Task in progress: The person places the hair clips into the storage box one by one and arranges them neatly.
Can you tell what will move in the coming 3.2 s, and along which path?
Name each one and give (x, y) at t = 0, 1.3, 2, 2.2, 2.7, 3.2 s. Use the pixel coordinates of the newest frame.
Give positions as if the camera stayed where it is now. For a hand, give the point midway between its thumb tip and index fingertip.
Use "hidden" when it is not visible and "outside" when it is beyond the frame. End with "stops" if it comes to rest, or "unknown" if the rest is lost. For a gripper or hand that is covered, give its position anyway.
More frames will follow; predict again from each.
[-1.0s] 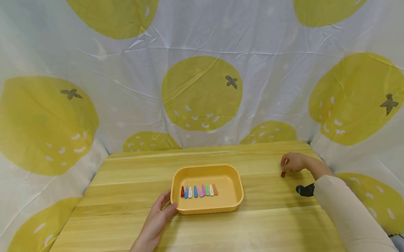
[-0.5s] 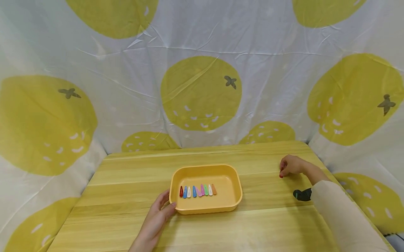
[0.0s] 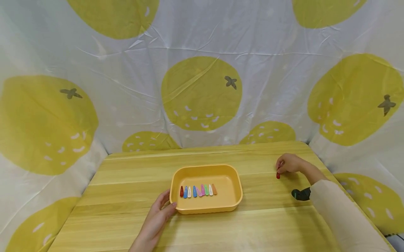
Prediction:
dark red hair clip: (278, 174) (251, 164) (235, 168) (231, 169) (223, 179) hidden
right hand: (274, 172) (246, 161) (229, 164) (225, 166) (217, 175) unknown

